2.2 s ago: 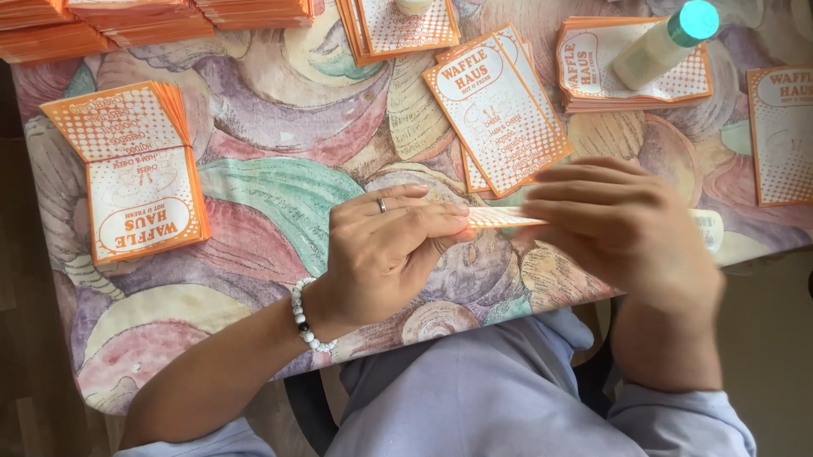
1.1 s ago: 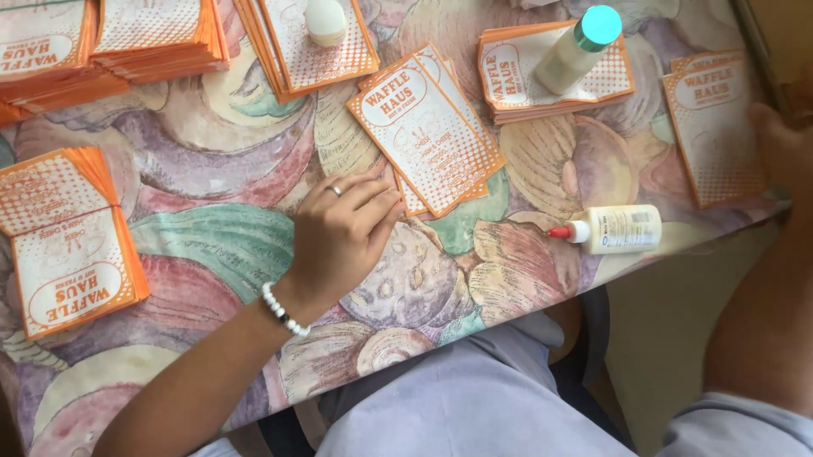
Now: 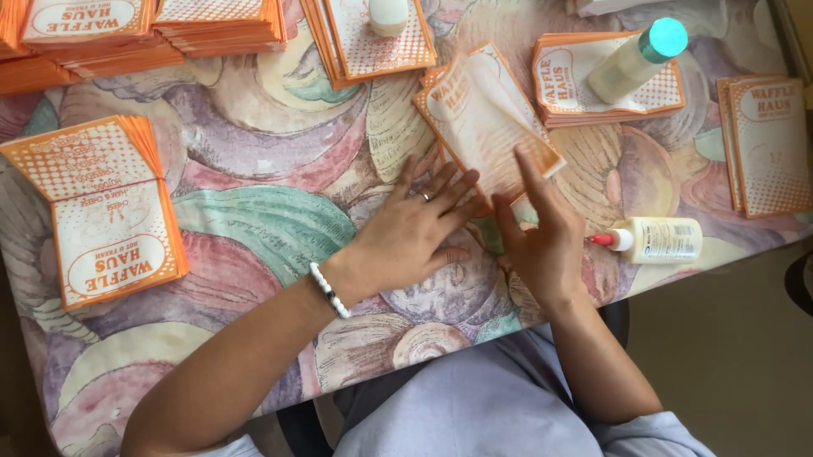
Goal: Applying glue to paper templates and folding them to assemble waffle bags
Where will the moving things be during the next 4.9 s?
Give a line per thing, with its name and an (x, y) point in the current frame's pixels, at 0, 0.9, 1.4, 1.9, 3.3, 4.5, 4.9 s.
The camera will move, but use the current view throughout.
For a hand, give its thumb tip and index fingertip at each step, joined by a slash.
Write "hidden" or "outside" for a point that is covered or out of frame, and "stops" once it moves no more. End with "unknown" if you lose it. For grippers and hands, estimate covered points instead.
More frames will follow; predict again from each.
orange and white paper waffle bag: (489, 124) (468, 180) (464, 177) (469, 173) stops
white glue bottle with red nozzle: (657, 240) (657, 240) (656, 233) (748, 263) (509, 279) (504, 281) (544, 261)
left hand: (477, 258)/(485, 199) (445, 243)/(471, 212) (446, 251)/(489, 225) (456, 248)/(488, 208) (447, 271)/(488, 216) (452, 274)/(486, 214) (445, 269)/(489, 214)
right hand: (497, 198)/(516, 151) (631, 265)/(630, 201) (656, 247)/(670, 215) (777, 245)/(748, 234) (472, 277)/(481, 256) (474, 269)/(485, 256) (512, 245)/(532, 242)

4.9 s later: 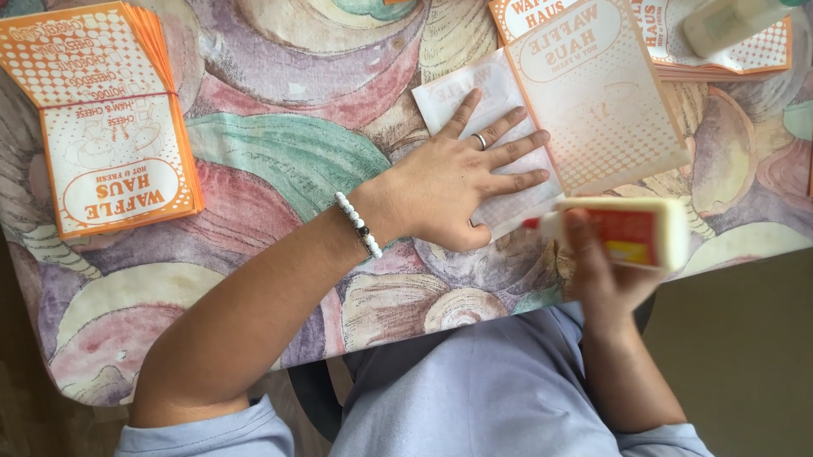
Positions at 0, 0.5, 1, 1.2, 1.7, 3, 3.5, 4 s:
orange and white paper waffle bag: (536, 124) (535, 126) (534, 125) (534, 124) (437, 148) (421, 162) stops
white glue bottle with red nozzle: (616, 232) (632, 225) (642, 223) (659, 213) (710, 180) (511, 278) (512, 278) (564, 251)
left hand: (492, 232)/(550, 175) (492, 233)/(550, 176) (492, 235)/(550, 174) (491, 234)/(549, 174) (460, 216)/(483, 164) (431, 276)/(465, 216) stops
right hand: (574, 212)/(597, 211) (593, 202)/(617, 201) (609, 193)/(625, 196) (623, 187)/(640, 186) (708, 174)/(702, 155) (470, 284)/(478, 253) (469, 283)/(478, 253) (521, 236)/(540, 222)

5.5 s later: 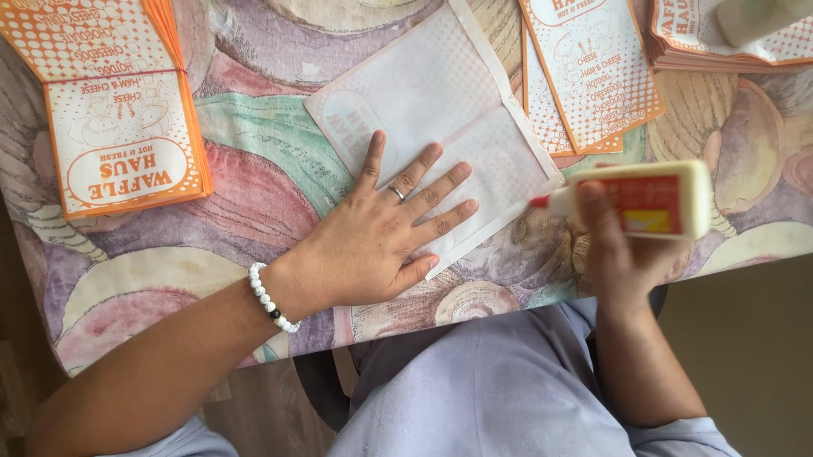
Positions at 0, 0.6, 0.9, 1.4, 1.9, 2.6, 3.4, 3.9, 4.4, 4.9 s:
orange and white paper waffle bag: (436, 146) (434, 147) (435, 148) (441, 153) (451, 162) (505, 209) (573, 256) (654, 188) (706, 199) (707, 222)
white glue bottle with red nozzle: (631, 201) (680, 180) (683, 181) (766, 192) outside stops
left hand: (440, 262)/(478, 205) (438, 261)/(478, 205) (439, 262)/(479, 205) (442, 267)/(477, 216) (433, 198)/(391, 52) (427, 186)/(480, 145) (581, 244)/(570, 208) (610, 188)/(608, 163) (659, 202)/(658, 174) (659, 209)/(660, 184)
right hand: (588, 184)/(632, 169) (624, 164)/(707, 139) (620, 161)/(689, 148) (729, 182)/(743, 173) (695, 176)/(754, 143) (557, 242)/(596, 129) (670, 198)/(630, 220) (715, 227)/(787, 77) (705, 217)/outside (711, 227)/outside

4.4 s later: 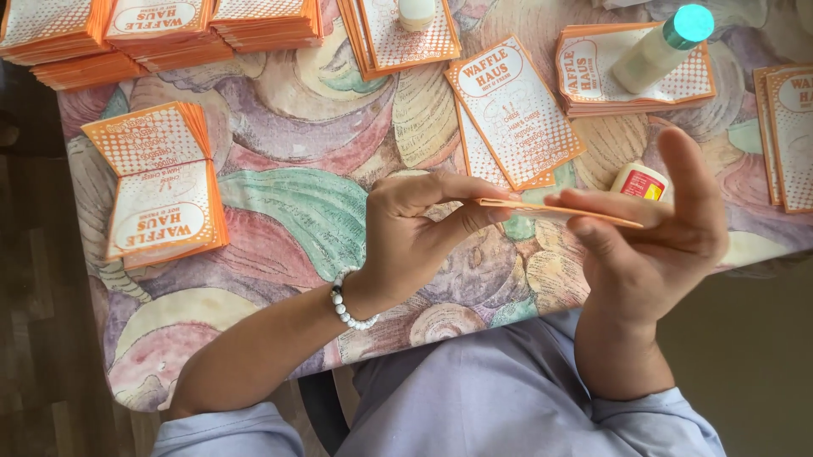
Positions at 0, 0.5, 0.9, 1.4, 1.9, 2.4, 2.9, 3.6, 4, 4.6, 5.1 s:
orange and white paper waffle bag: (556, 211) (557, 230) (551, 230) (540, 219) (547, 230) (522, 205) (520, 180) (559, 206) (560, 213) (555, 209) (545, 195)
left hand: (507, 214)/(503, 196) (498, 218)/(495, 201) (488, 209)/(491, 199) (488, 206)/(483, 199) (484, 207)/(480, 199) (490, 205)/(491, 195) (454, 164)/(450, 149) (477, 175)/(466, 168) (472, 169)/(467, 158) (467, 163)/(465, 157) (478, 175)/(479, 170)
right hand: (577, 226)/(674, 143) (585, 233)/(698, 165) (581, 225)/(677, 154) (582, 222)/(659, 151) (616, 220)/(720, 162) (541, 241)/(594, 165) (545, 228)/(595, 143) (636, 230)/(732, 139) (652, 205)/(756, 143) (663, 204)/(779, 146) (560, 222)/(617, 140)

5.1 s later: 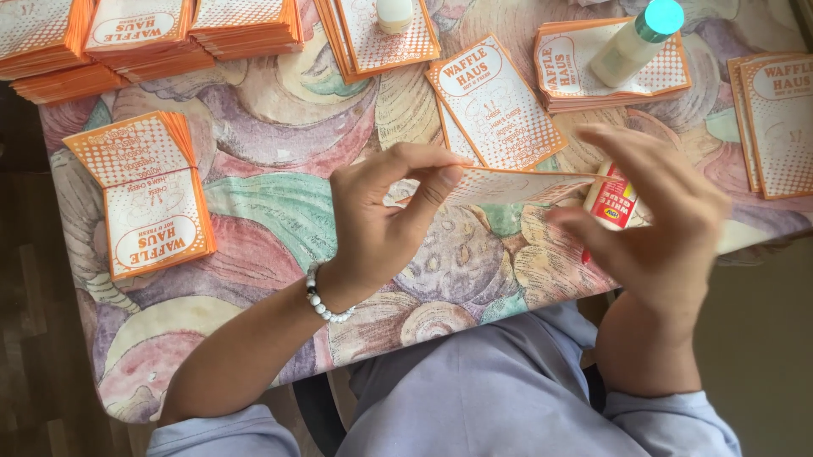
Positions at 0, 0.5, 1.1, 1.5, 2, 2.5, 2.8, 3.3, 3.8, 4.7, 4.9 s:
orange and white paper waffle bag: (514, 185) (500, 185) (506, 161) (514, 157) (669, 114) (780, 126) (790, 103) (784, 123) stops
orange and white paper waffle bag: (495, 107) (495, 107) (495, 107) (495, 107) (495, 107) (495, 107) (495, 107) (495, 107) (460, 115) (434, 146) (432, 146)
white glue bottle with red nozzle: (612, 201) (612, 201) (612, 201) (612, 201) (612, 201) (612, 201) (612, 201) (612, 201) (612, 201) (612, 201) (599, 191)
left hand: (456, 170)/(458, 165) (455, 166)/(453, 166) (427, 136)/(426, 132) (419, 130)/(417, 127) (525, 151)/(523, 152) (480, 193)/(482, 134) (474, 190)/(482, 148) (473, 190)/(483, 158) (395, 126)/(393, 140) (429, 211)/(459, 175) (429, 212)/(457, 175)
right hand: (541, 214)/(593, 131) (537, 179)/(543, 187) (607, 166)/(638, 121) (640, 129)/(645, 139) (637, 175)/(679, 120) outside (756, 133)/(772, 147) (496, 178)/(542, 149) (490, 209)/(445, 173) (576, 187)/(598, 151) (613, 178)/(693, 153)

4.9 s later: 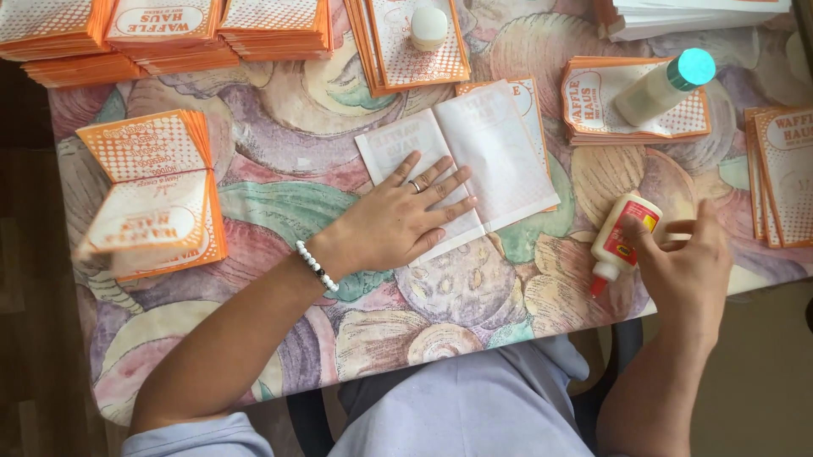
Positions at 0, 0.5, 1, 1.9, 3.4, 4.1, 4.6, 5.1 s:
white glue bottle with red nozzle: (624, 236) (657, 232) (575, 236) (487, 263) (519, 247) (563, 226) (571, 230) (533, 252)
left hand: (446, 235)/(477, 201) (428, 244)/(456, 218) (426, 258)/(466, 224) (430, 260)/(467, 223) (427, 257)/(467, 221) stops
right hand: (630, 217)/(709, 200) (694, 205)/(643, 202) (554, 229)/(578, 221) (456, 257)/(474, 245) (490, 234)/(508, 233) (541, 206)/(558, 220) (548, 210)/(567, 224) (513, 242)/(528, 230)

